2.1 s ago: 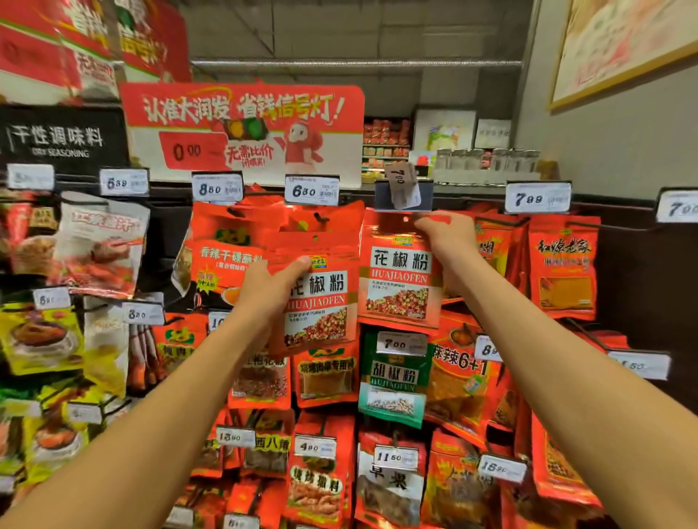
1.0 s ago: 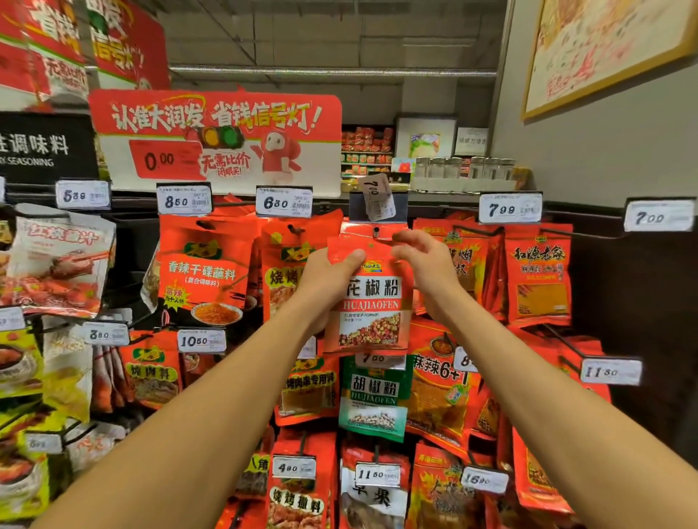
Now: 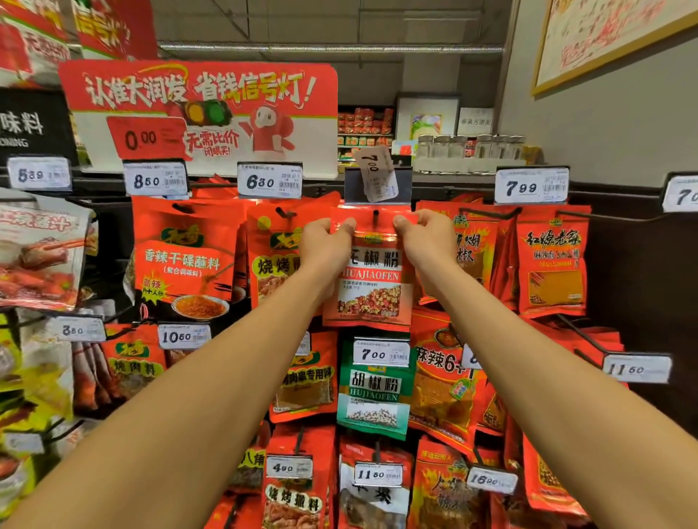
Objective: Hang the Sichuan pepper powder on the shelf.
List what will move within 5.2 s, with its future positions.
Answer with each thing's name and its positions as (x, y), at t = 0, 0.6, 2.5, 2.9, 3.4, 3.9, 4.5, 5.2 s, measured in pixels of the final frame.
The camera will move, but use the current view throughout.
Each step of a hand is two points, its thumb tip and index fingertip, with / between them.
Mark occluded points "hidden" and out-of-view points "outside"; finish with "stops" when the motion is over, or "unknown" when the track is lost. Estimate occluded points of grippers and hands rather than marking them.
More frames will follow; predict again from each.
red Sichuan pepper powder packet: hidden hidden outside outside outside outside outside (281, 494)
red Sichuan pepper powder packet: hidden hidden hidden hidden outside outside outside (378, 498)
left hand: (349, 217)/(349, 227) (344, 234)/(345, 238) outside outside outside outside outside (271, 470)/(278, 468)
right hand: (397, 214)/(397, 229) (416, 224)/(411, 237) outside outside outside outside outside (394, 434)/(389, 445)

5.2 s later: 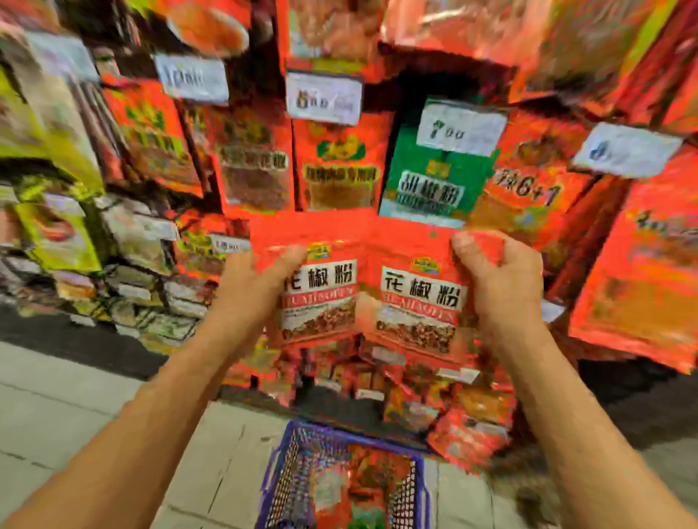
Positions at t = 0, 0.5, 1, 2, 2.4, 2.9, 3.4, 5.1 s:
red Sichuan pepper powder packet: (313, 279) (341, 64) (380, 32) (465, 20) (471, 3) (458, 16) outside hidden
red Sichuan pepper powder packet: (421, 292) outside outside outside hidden hidden hidden hidden
left hand: (303, 249)/(311, 249) outside outside outside outside outside outside (301, 508)/(304, 516)
right hand: (454, 234)/(444, 245) outside outside outside outside outside outside (344, 525)/(332, 496)

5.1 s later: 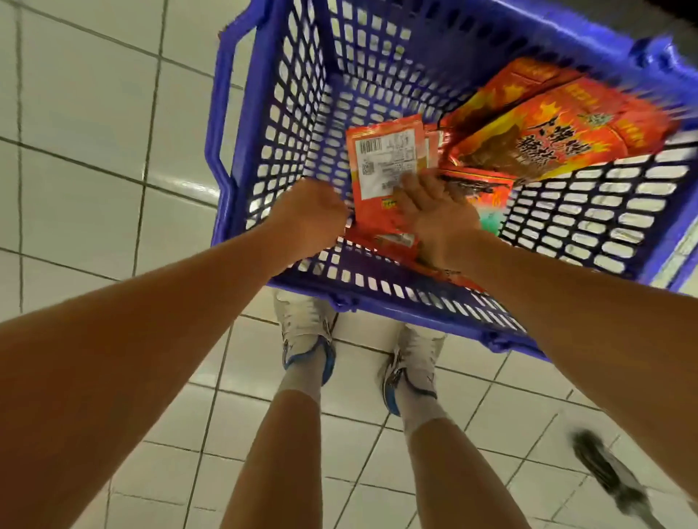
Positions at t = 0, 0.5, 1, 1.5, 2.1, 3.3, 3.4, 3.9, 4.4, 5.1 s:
red Sichuan pepper powder packet: hidden hidden (389, 208) (348, 160) hidden hidden hidden hidden hidden hidden
red Sichuan pepper powder packet: (387, 175) (387, 181) (345, 161) (355, 119) hidden hidden hidden hidden hidden hidden
left hand: (339, 213)/(345, 229) (322, 215)/(339, 188) (324, 175)/(322, 162) (325, 174)/(328, 152) unknown
right hand: (421, 234)/(401, 182) (419, 185)/(406, 187) (434, 240)/(400, 185) (449, 197)/(442, 211) unknown

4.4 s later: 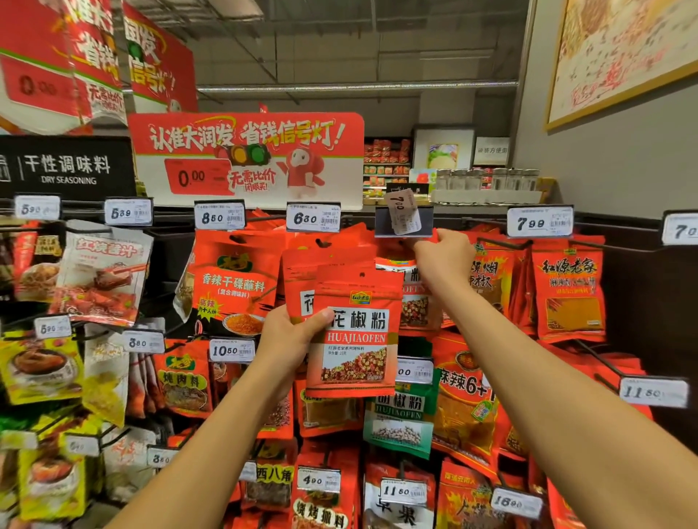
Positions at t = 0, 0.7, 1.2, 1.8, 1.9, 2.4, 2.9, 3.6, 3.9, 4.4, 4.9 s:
red Sichuan pepper powder packet: (356, 334) (365, 333) (391, 309) (400, 292) (400, 290) (400, 296) (410, 293) (400, 240) hidden hidden hidden
red Sichuan pepper powder packet: (305, 299) (316, 301) (321, 308) (314, 316) (319, 314) (325, 320) (347, 315) (400, 302) (401, 296) (404, 293) (398, 287)
left hand: (331, 310)/(331, 308) (340, 309)/(340, 307) (332, 285)/(339, 293) (309, 297)/(312, 299) (315, 299)/(320, 304) (320, 307)/(323, 313) (341, 300)/(343, 305) (374, 246)/(376, 259) (377, 241)/(379, 255) (379, 268)/(373, 274) (374, 270)/(363, 273)
right hand: (414, 240)/(418, 256) (418, 237)/(435, 248) (406, 257)/(415, 263) (402, 247)/(406, 243) (404, 247)/(406, 243) (411, 250)/(412, 247) (411, 240)/(423, 251) (414, 249)/(414, 263) (415, 243)/(417, 256) (430, 257)/(430, 278) (425, 261)/(431, 279)

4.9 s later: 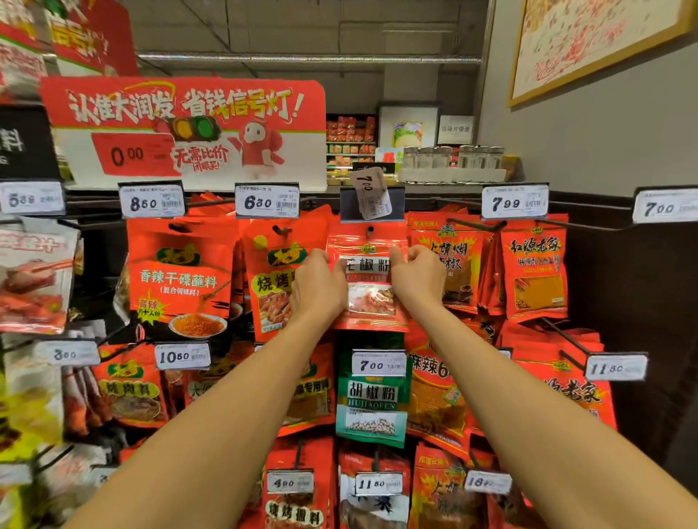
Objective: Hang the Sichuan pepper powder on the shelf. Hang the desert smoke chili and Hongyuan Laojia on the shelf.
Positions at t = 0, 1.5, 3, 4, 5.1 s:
left hand: (340, 258)/(329, 261) outside outside outside outside
right hand: (395, 246)/(402, 265) outside outside outside outside

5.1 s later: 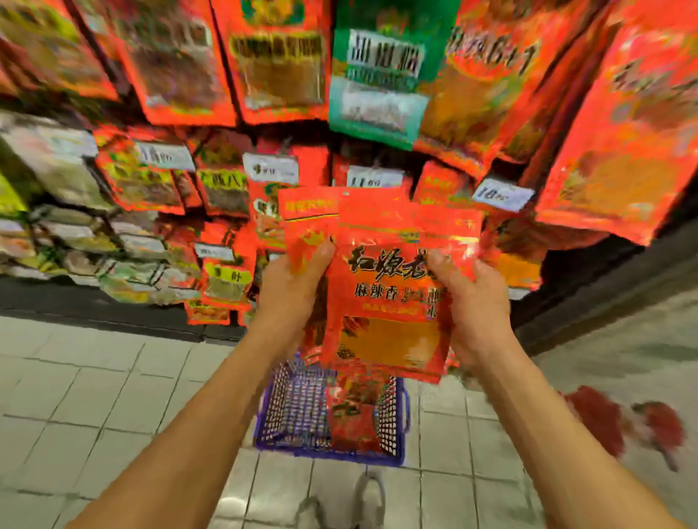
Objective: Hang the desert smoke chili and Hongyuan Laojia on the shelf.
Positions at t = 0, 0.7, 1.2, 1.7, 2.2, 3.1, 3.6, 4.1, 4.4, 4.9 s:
flame-patterned smoked chili packet: (310, 267) outside outside outside outside outside outside outside outside outside
red Hongyuan Laojia seasoning packet: (397, 289) outside outside outside outside outside stops
left hand: (335, 244)/(339, 244) outside outside outside outside outside outside outside outside outside
right hand: (423, 257)/(420, 255) outside outside outside outside outside outside outside outside outside

